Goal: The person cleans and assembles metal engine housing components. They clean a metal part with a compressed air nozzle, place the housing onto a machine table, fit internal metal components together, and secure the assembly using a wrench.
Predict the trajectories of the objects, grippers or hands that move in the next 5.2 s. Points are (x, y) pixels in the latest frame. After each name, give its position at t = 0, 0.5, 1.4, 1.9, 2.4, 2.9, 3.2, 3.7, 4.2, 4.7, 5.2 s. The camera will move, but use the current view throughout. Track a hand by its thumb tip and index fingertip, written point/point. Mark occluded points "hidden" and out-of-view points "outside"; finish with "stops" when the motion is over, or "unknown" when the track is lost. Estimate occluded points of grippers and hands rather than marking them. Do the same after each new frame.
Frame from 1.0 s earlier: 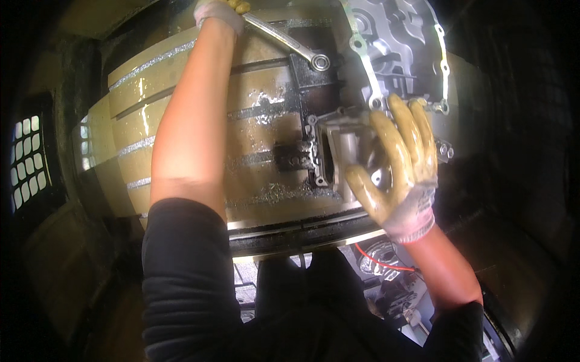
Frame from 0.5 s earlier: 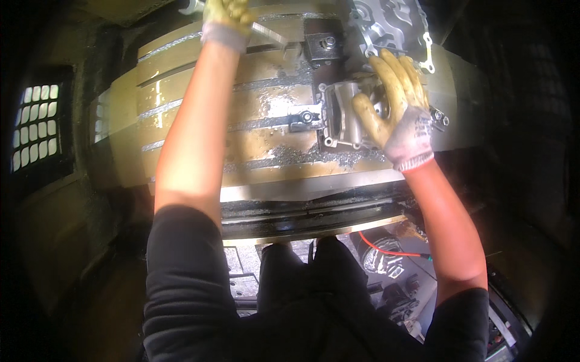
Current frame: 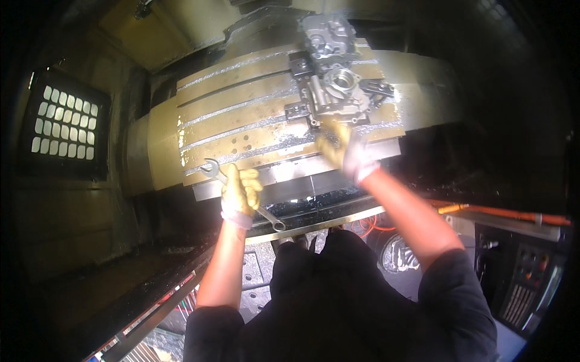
steel combination wrench: (243, 195) (392, 246) hidden hidden hidden hidden hidden hidden hidden hidden hidden
orange-edged sliding machine door: (136, 312) (136, 312) (136, 312) (136, 312) (136, 312) (136, 312) hidden hidden hidden (125, 304) outside
orange-edged sliding machine door: (498, 211) (498, 211) (498, 211) (498, 211) (498, 211) (498, 211) (498, 211) (498, 211) (498, 211) (522, 208) (527, 234)
left hand: (236, 163)/(258, 171) (365, 217)/(360, 208) (291, 248)/(288, 243) (379, 95)/(366, 68) (367, 74)/(364, 54) (367, 98)/(359, 67) (315, 144)/(305, 123) (321, 239)/(303, 230) (242, 265)/(217, 251) (126, 284)/(120, 265) (211, 299)/(224, 296)
right hand: (326, 143)/(327, 127) (387, 260)/(376, 259) (469, 205)/(460, 201) (417, 267)/(412, 272) (418, 244)/(413, 247) (419, 275)/(414, 274) (471, 274)/(463, 270) (511, 252)/(508, 245) (512, 250)/(510, 242) (553, 201)/(543, 190) (539, 218)/(538, 208)

